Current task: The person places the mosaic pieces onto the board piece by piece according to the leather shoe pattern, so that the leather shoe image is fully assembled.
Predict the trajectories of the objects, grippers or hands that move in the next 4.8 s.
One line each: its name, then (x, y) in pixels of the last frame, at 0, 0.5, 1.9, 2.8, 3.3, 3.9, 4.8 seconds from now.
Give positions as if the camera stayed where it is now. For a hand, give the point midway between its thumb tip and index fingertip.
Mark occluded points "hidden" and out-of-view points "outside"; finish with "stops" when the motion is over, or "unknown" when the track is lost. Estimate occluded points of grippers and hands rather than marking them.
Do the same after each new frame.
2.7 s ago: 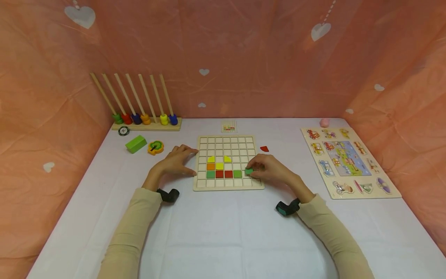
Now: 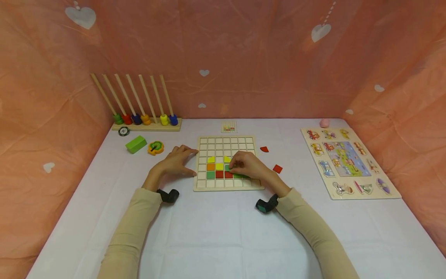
red square mosaic tile: (277, 169) (277, 169) (278, 168) (262, 166) (239, 166) stops
right hand: (227, 171) (226, 169) (272, 168) (258, 167) (237, 168) (235, 169) (256, 145)

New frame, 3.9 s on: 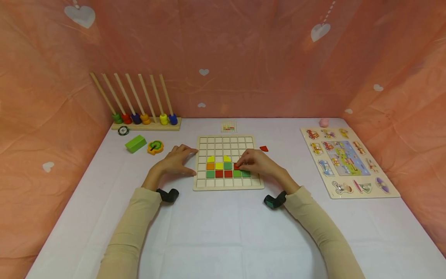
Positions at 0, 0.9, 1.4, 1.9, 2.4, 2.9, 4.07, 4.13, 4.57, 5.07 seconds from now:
red cut-corner mosaic tile: (264, 149) (263, 148) (263, 148) (265, 148) (250, 156) (246, 163) stops
right hand: (235, 168) (255, 144) (261, 145) (262, 148) (246, 158) (241, 166) stops

